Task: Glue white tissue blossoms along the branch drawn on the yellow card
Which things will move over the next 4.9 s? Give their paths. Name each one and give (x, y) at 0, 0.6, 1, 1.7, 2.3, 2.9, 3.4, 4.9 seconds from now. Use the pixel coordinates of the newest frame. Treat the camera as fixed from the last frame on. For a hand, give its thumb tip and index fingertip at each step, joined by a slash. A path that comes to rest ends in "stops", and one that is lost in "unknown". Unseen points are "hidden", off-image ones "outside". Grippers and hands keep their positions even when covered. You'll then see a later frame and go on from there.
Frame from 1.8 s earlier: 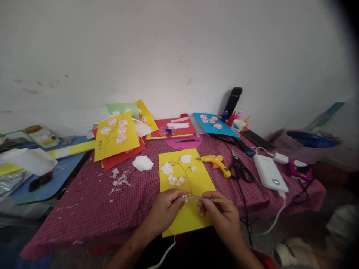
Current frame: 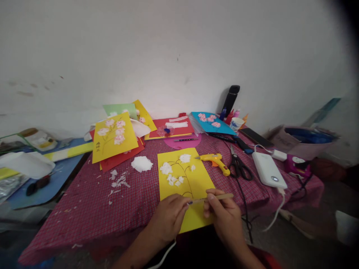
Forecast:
thin metal tweezers: (212, 198) (211, 200) (212, 198) (217, 182) (217, 182) (217, 182) (221, 181) (215, 197)
white tissue piece: hidden hidden hidden hidden hidden (147, 163) (153, 166) (188, 194)
left hand: (187, 207)/(193, 203) (187, 206)/(190, 209) (185, 207)/(188, 208) (152, 176)/(157, 173) (149, 168)/(149, 166) (146, 165)/(148, 167) (151, 167)/(153, 167) (189, 195)/(186, 194)
right hand: (210, 196)/(207, 193) (207, 199)/(205, 204) (213, 196)/(211, 200) (218, 180)/(217, 182) (217, 181)/(215, 184) (217, 182)/(215, 183) (222, 180)/(220, 178) (215, 197)/(210, 194)

